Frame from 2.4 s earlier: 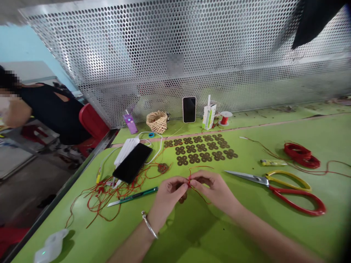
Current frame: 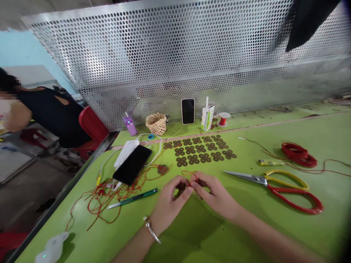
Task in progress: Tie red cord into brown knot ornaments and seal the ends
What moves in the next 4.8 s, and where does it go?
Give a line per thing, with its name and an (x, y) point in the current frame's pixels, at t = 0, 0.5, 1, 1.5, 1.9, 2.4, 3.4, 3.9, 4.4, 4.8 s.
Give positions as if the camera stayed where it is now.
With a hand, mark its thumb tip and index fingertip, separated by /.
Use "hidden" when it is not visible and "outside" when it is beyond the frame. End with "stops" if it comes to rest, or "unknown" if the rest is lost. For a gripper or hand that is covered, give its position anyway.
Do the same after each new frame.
left hand: (193, 187)/(190, 192) (191, 186)/(192, 191) (189, 184)/(191, 186) (190, 184)/(188, 185) (190, 186)/(189, 185) (194, 191)/(189, 189) (188, 181)/(186, 183) (189, 181)/(186, 180) (195, 190)/(189, 188) (191, 187)/(189, 185)
right hand: (192, 183)/(196, 191) (193, 179)/(195, 186) (194, 177)/(196, 186) (195, 175)/(195, 184) (194, 175)/(196, 184) (194, 176)/(196, 185) (189, 183)/(191, 188) stops

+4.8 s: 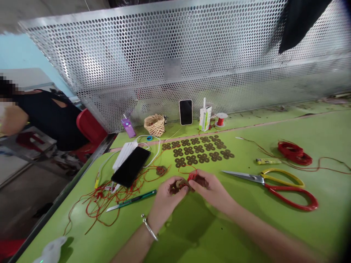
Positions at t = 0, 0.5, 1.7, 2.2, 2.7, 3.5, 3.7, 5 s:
left hand: (190, 187)/(188, 185) (190, 187)/(187, 186) (186, 180)/(186, 185) (192, 189)/(188, 186) (194, 193)/(190, 191) (188, 189)/(186, 188) (189, 188)/(187, 187) (187, 184)/(183, 190)
right hand: (189, 182)/(191, 186) (188, 183)/(189, 184) (187, 186)/(185, 181) (190, 182)/(191, 181) (190, 182)/(192, 182) (188, 185)/(188, 184) (188, 184)/(187, 182) (190, 187)/(185, 186)

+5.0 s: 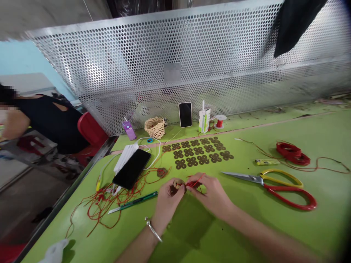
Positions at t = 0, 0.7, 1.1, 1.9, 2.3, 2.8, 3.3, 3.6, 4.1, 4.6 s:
left hand: (187, 185)/(184, 191) (189, 184)/(185, 188) (187, 182)/(186, 187) (188, 181)/(184, 188) (185, 181)/(186, 183) (187, 183)/(186, 184) (185, 179)/(181, 180) (183, 178)/(177, 179) stops
right hand: (191, 188)/(185, 187) (189, 187)/(185, 184) (190, 185)/(187, 181) (188, 185)/(188, 185) (191, 180)/(188, 174) (191, 181)/(189, 179) (188, 186)/(189, 186) (187, 187)/(187, 187) (187, 188)/(188, 187) (189, 180)/(188, 185)

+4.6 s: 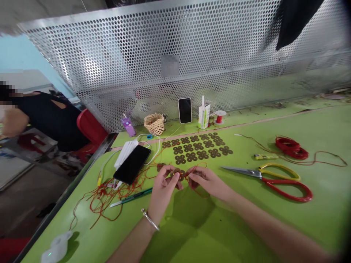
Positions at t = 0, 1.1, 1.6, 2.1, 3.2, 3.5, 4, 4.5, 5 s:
brown knot ornament with red cord: (180, 175) (185, 183) (194, 192) (189, 189) (193, 184) (191, 183) (183, 176) (185, 178) (191, 180)
left hand: (181, 173)/(176, 172) (179, 193)/(190, 183) (195, 181)/(194, 181) (197, 184)/(192, 188) (196, 182)/(196, 186) (196, 179)/(195, 185) (186, 173)/(187, 178) (187, 176)/(189, 183) (192, 180)/(193, 187)
right hand: (188, 174)/(187, 179) (193, 171)/(192, 174) (195, 174)/(192, 178) (199, 173)/(196, 176) (200, 175)/(198, 177) (208, 162)/(204, 161) unknown

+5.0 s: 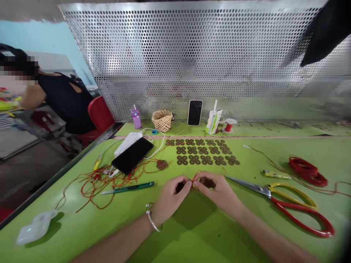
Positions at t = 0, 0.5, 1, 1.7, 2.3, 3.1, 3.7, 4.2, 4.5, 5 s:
left hand: (192, 182)/(192, 190) (193, 184)/(193, 191) (196, 186)/(193, 196) stops
right hand: (194, 183)/(193, 185) (193, 184)/(194, 188) (193, 189)/(197, 192) (195, 185)/(197, 191) (194, 187)/(196, 189) (196, 188)/(195, 188) (197, 189)/(198, 189) (199, 188)/(201, 189) (194, 184)/(195, 186) (195, 179)/(187, 178)

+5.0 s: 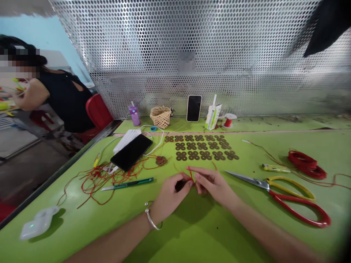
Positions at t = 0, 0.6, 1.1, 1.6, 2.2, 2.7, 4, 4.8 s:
brown knot ornament with red cord: (190, 178) (193, 181) (191, 178) (190, 176) (184, 174) (184, 173) (188, 182) (184, 177)
left hand: (193, 181)/(193, 187) (194, 183)/(194, 190) (192, 180)/(191, 186) (190, 176)/(190, 184) (185, 171)/(187, 177) (187, 173)/(186, 176) (191, 176)/(193, 186) (189, 178)/(188, 174)
right hand: (193, 174)/(186, 174) (200, 164)/(194, 167) (216, 152)/(210, 153) (201, 172)/(203, 161) (198, 186)/(199, 190) (198, 187)/(198, 191) (192, 182)/(193, 183) (196, 177)/(198, 179)

